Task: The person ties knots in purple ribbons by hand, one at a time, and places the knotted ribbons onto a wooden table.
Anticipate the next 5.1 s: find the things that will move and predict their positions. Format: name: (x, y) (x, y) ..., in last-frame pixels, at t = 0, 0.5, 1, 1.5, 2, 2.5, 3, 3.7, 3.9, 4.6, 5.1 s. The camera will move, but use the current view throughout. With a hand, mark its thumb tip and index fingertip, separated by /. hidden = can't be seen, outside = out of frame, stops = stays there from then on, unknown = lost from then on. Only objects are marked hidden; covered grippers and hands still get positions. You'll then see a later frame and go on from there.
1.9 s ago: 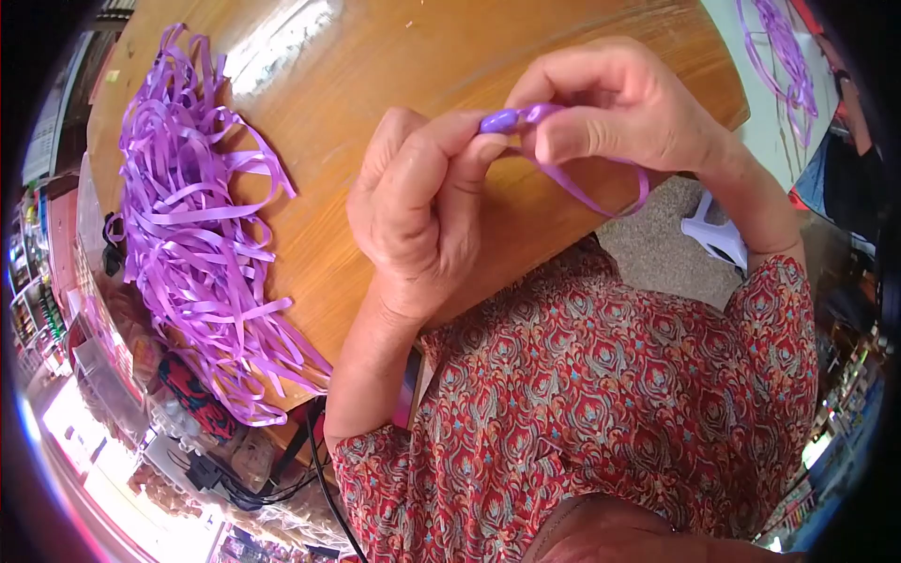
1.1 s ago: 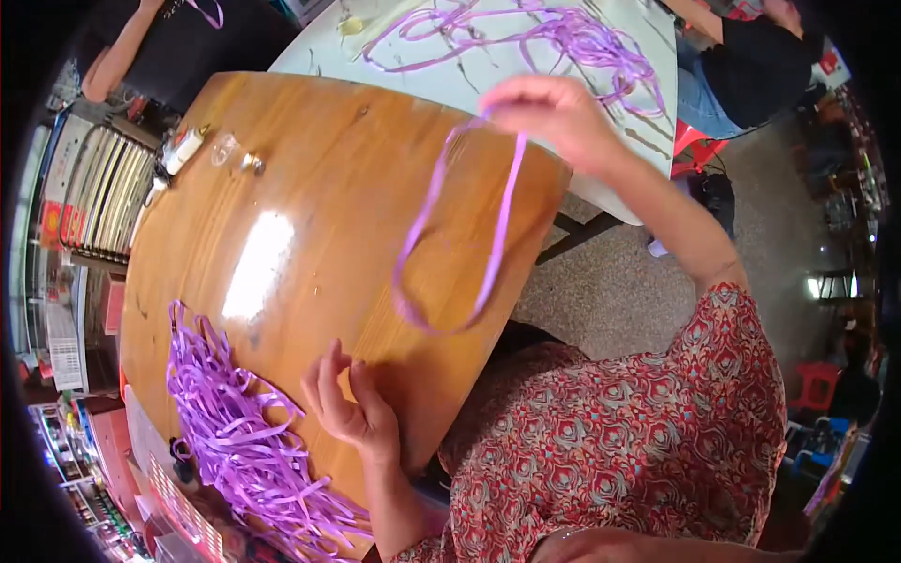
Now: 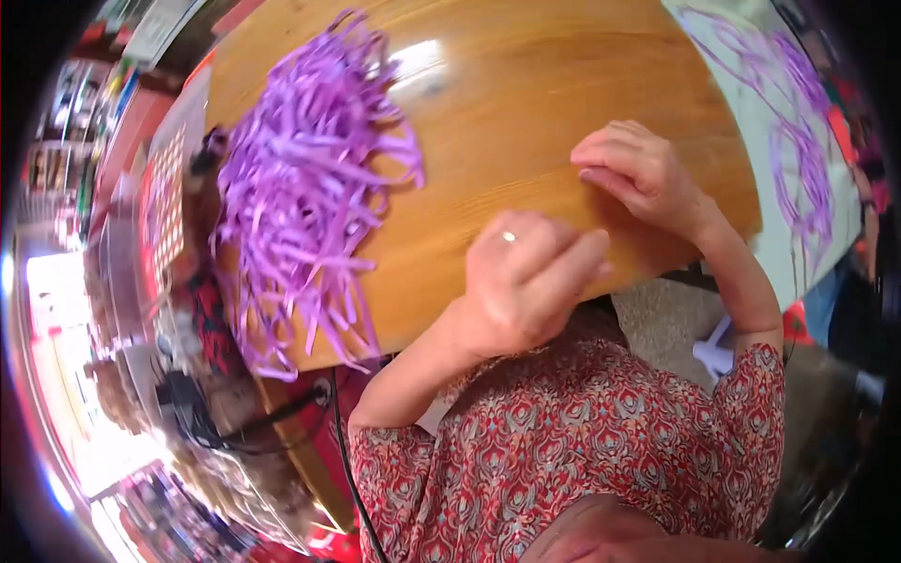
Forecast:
purple satin ribbon: hidden hidden (358, 169) (357, 160) (699, 178) (540, 105) (508, 128) (582, 141) (559, 151) (536, 157) (611, 147)
left hand: (585, 252)/(591, 232) (528, 301)/(510, 280) (507, 288)/(491, 269) (449, 272)/(417, 246) (613, 156)/(578, 35) (399, 131)/(412, 134) (618, 144)/(612, 109) (591, 151)/(595, 139) (590, 158)/(595, 159) (578, 164)/(573, 161) (591, 165)/(590, 141)
right hand: (592, 167)/(586, 155) (365, 204)/(368, 182) (374, 163)/(379, 152) (371, 77)/(365, 79) (736, 58)/(695, 55) (706, 102)/(690, 101) (629, 133)/(625, 118) (629, 143)/(625, 128) (628, 144)/(621, 129) (618, 175)/(615, 159) (649, 165)/(613, 140)

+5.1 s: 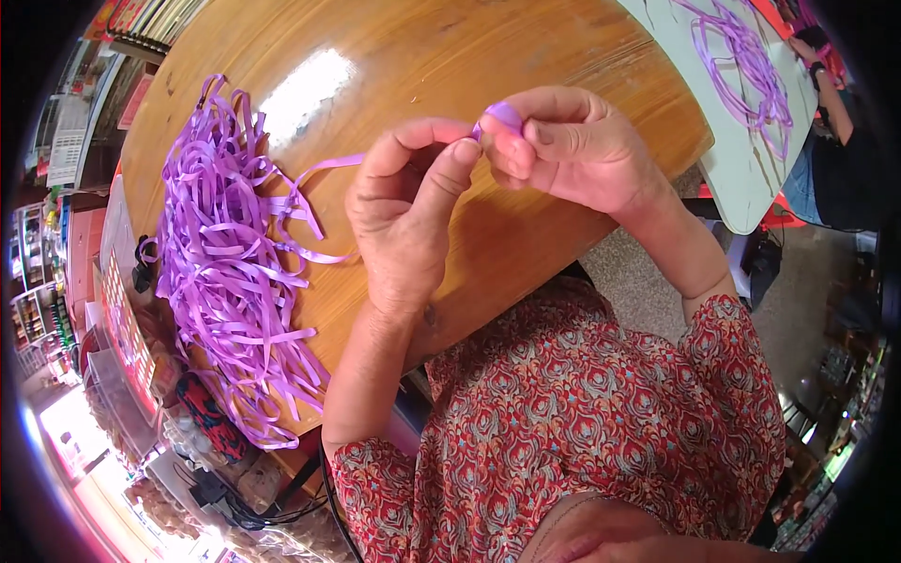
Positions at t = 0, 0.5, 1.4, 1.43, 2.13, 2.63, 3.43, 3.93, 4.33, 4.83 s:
purple satin ribbon: (486, 124) (442, 136) (447, 147) (443, 149) (422, 137) (431, 133) (428, 140) (449, 134) stops
left hand: (472, 153)/(460, 126) (473, 150)/(461, 129) (451, 143)/(453, 136) (448, 143)/(451, 136) (427, 138)/(425, 138) (431, 143)/(423, 130) (421, 151)/(417, 133) (431, 151)/(439, 129) (441, 155)/(433, 134) (422, 142)/(430, 136)
right hand: (539, 129)/(484, 117) (488, 141)/(458, 116) (485, 94)/(464, 86) (486, 101)/(464, 92) (461, 124)/(446, 104) (462, 136)/(452, 122) (461, 143)/(458, 130) (470, 141)/(461, 120) (483, 141)/(470, 140) (456, 127)/(431, 92)

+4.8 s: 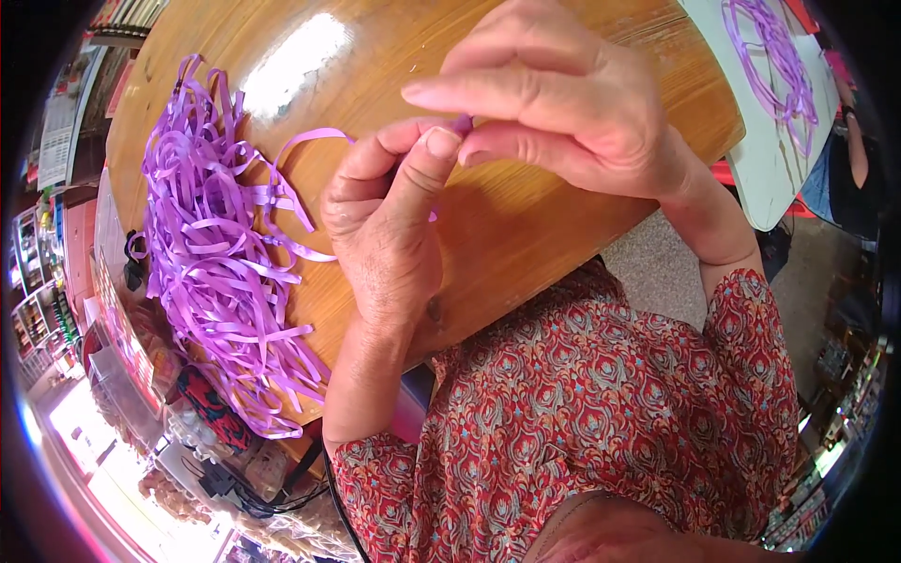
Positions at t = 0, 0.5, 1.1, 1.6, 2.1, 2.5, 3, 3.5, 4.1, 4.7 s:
purple satin ribbon: (459, 127) (410, 177) (401, 167) (450, 160) (397, 84) (357, 198) (322, 197) (410, 165) (482, 145) (432, 201)
left hand: (420, 129)/(430, 120) (471, 148)/(462, 149) (446, 146)/(441, 137) (441, 166)/(441, 165) (326, 182)/(331, 174) (188, 166)/(212, 153) (188, 233)/(203, 207) (430, 143)/(410, 89) (454, 159)/(453, 154) (477, 175)/(468, 175)
right hand: (464, 115)/(430, 74) (520, 126)/(516, 110) (511, 150)/(480, 93) (507, 143)/(520, 130) unknown

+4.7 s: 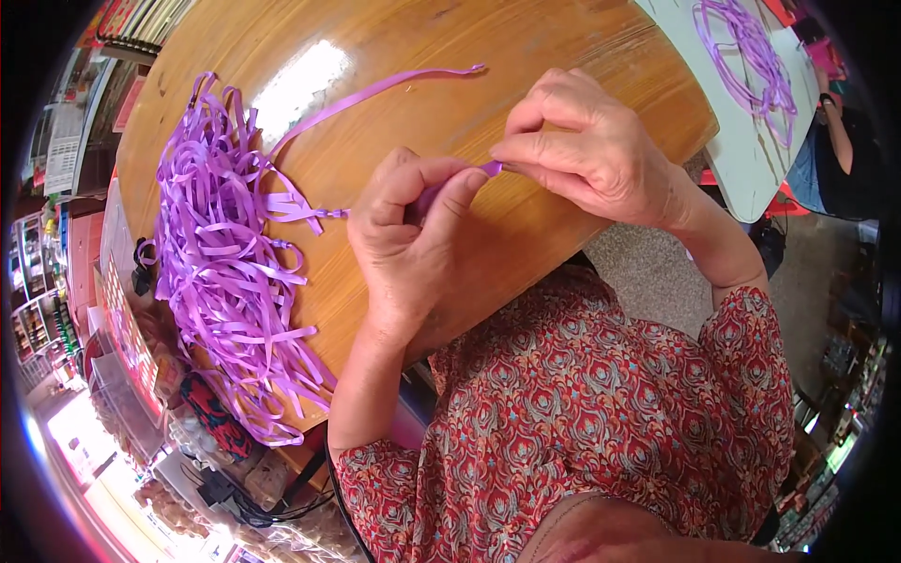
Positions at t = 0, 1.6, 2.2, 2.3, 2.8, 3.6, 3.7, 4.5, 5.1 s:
purple satin ribbon: (429, 197) (437, 142) (438, 153) (360, 105) (437, 150) (434, 147) (431, 149) (465, 159) (455, 163)
left hand: (469, 174)/(461, 174) (452, 160)/(442, 147) (438, 160)/(446, 150) (439, 164)/(443, 156) (439, 155)/(437, 150) (430, 162)/(427, 151) (421, 162)/(422, 150) (468, 176)/(466, 158) (455, 176)/(451, 164)
right hand: (527, 160)/(510, 146) (471, 152)/(453, 133) (479, 139)/(461, 132) (481, 158)/(474, 149) (468, 135)/(455, 109) (458, 152)/(458, 140) (457, 150)/(458, 135) (483, 154)/(489, 146) (483, 168)/(486, 155)

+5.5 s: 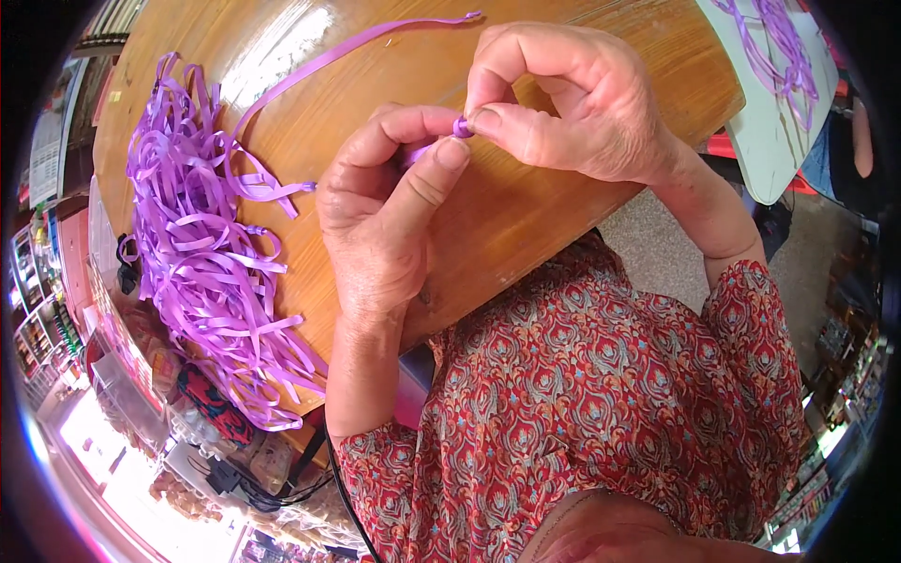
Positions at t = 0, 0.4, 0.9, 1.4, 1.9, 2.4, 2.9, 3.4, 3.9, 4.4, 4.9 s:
purple satin ribbon: (459, 129) (461, 126) (448, 126) (402, 174) (476, 139) (391, 116) (399, 153) (425, 119) (413, 104) (359, 148) (362, 174)
left hand: (459, 151)/(453, 124) (453, 147)/(446, 124) (428, 146)/(429, 129) (449, 148)/(447, 143) (486, 161)/(479, 144) (373, 159)/(371, 136) (426, 173)/(409, 142) (288, 211)/(276, 196) (176, 280)/(179, 273) (155, 333)/(158, 323) (164, 375)/(169, 366)
right hand: (489, 123)/(492, 113) (494, 121)/(492, 114) (481, 117)/(469, 89) (501, 110)/(496, 91) (566, 105)/(554, 97) unknown

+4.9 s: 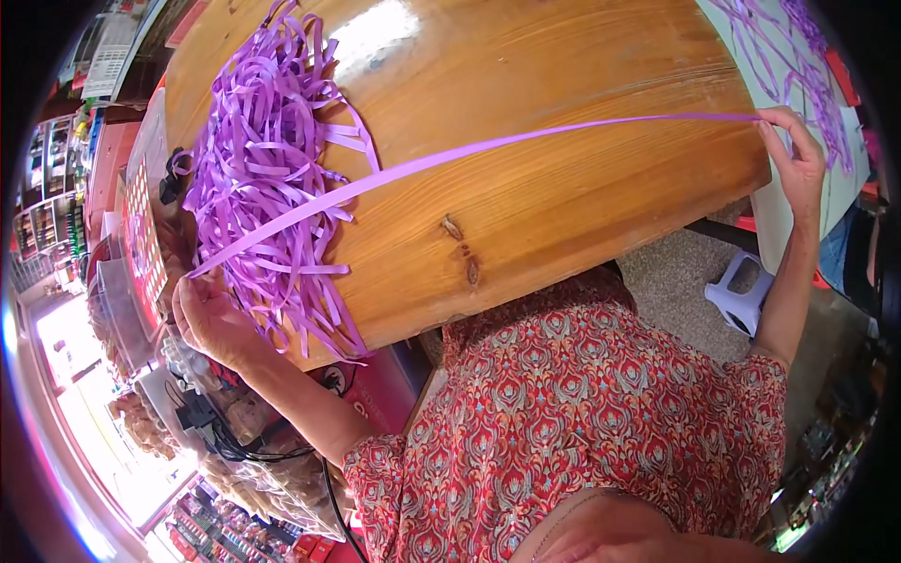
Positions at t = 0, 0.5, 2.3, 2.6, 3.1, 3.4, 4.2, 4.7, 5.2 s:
purple satin ribbon: (465, 151) (422, 166) (490, 151) (482, 157) (488, 166) (484, 170) (472, 180) (477, 140) (703, 79)
left hand: (182, 287)/(190, 281) (167, 264)/(169, 246) (483, 170)/(468, 147) (479, 171)/(465, 148) (483, 178)/(474, 165) (482, 182)/(475, 171) (482, 187)/(471, 175) (446, 163)/(440, 123) (447, 170)/(444, 147)
right hand: (766, 126)/(763, 114) (772, 106)/(768, 88) (515, 159)/(504, 133) (508, 164)/(493, 145) (505, 175)/(496, 152) (503, 178)/(493, 155) (492, 189)/(478, 168) (506, 145)/(487, 120) unknown

